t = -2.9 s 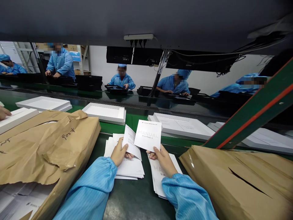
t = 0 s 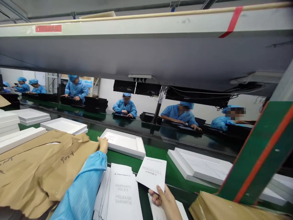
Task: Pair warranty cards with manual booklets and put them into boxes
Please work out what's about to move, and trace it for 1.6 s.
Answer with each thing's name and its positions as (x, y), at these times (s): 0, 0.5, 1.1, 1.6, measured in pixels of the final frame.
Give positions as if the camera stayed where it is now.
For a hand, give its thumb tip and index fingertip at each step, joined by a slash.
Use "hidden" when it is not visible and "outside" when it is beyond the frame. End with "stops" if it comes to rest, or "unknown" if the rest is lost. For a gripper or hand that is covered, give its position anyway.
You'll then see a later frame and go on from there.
white manual booklet: (152, 174) (143, 156) (133, 144) (134, 147)
right hand: (156, 183)/(155, 182) (151, 166)/(153, 159) (139, 144)/(140, 143) (135, 184)/(134, 174)

